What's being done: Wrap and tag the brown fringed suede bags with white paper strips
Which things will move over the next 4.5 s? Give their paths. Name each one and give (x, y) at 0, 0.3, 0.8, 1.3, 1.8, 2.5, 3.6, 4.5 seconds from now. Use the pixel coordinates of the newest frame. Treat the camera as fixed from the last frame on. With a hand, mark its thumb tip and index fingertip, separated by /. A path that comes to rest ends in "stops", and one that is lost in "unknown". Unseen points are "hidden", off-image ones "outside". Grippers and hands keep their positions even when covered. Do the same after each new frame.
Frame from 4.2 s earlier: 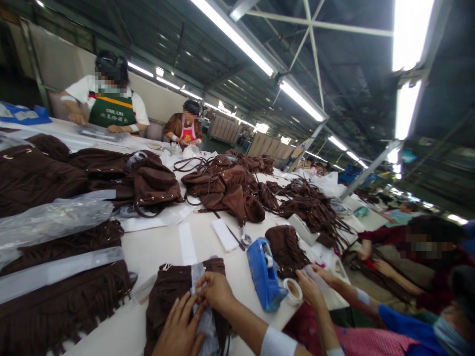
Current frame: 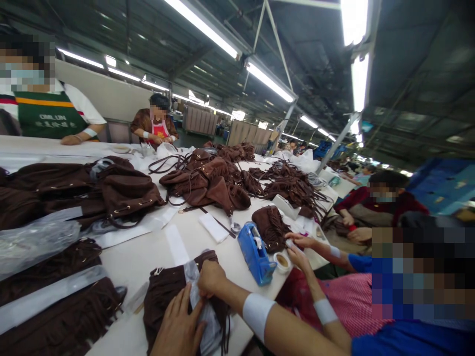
brown fringed suede bag: (182, 302) (183, 301) (184, 302) (194, 299) (194, 296) (195, 298) stops
white paper strip: (199, 307) (201, 306) (201, 307) (201, 300) (194, 295) (195, 294) (196, 299) (195, 300)
left hand: (196, 319)/(204, 296) (196, 321)/(206, 297) (201, 323)/(204, 291) (194, 282)/(192, 268) (184, 262)/(181, 268) (195, 251)/(184, 272) (189, 275)/(184, 257) (192, 323)/(184, 292)
right hand: (201, 292)/(199, 282) (195, 286)/(200, 285) (199, 291)/(207, 273) (201, 260)/(201, 254) (198, 255)/(201, 256) (198, 355)/(192, 310) (196, 295)/(198, 267) (211, 299)/(208, 274)

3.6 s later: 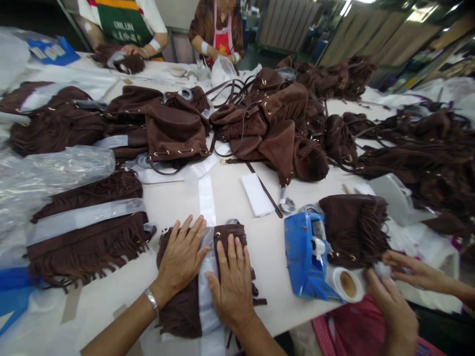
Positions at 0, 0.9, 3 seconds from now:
brown fringed suede bag: (204, 277) (205, 277) (206, 267)
white paper strip: (208, 280) (207, 280) (208, 268)
left hand: (209, 247)/(208, 224) (199, 298)/(197, 266) (173, 270)/(159, 256)
right hand: (211, 272)/(219, 244) (226, 285)/(229, 258) unknown

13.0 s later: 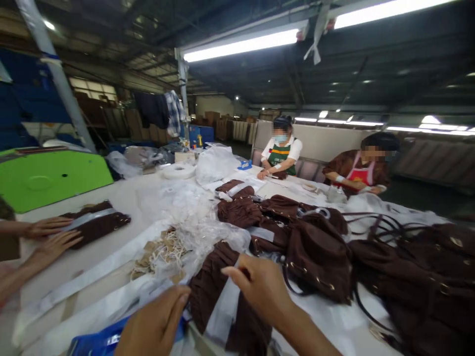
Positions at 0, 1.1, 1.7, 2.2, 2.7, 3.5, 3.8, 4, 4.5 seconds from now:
brown hang tag with string: hidden (154, 239) (173, 246) (352, 355) outside outside outside outside outside
right hand: (228, 268)/(238, 279) (187, 275)/(189, 277) (178, 238)/(181, 242) (365, 337)/(343, 327) outside outside outside outside (366, 350)/(358, 346)

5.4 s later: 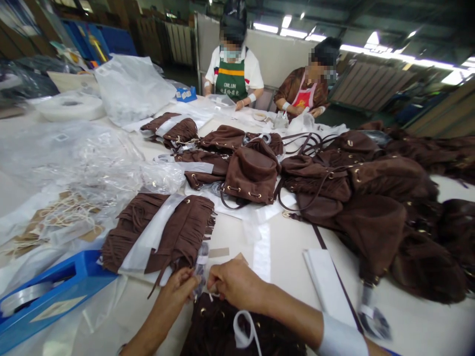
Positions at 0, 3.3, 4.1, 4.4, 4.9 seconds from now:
brown fringed suede bag: (237, 331) (206, 314) (207, 307) (208, 305) (207, 302)
brown hang tag with string: (239, 261) (233, 261) (230, 259) stops
right hand: (221, 286)/(210, 292) (208, 286)/(202, 289) (209, 274)/(210, 281) (206, 277)/(206, 282) (207, 271)/(202, 278)

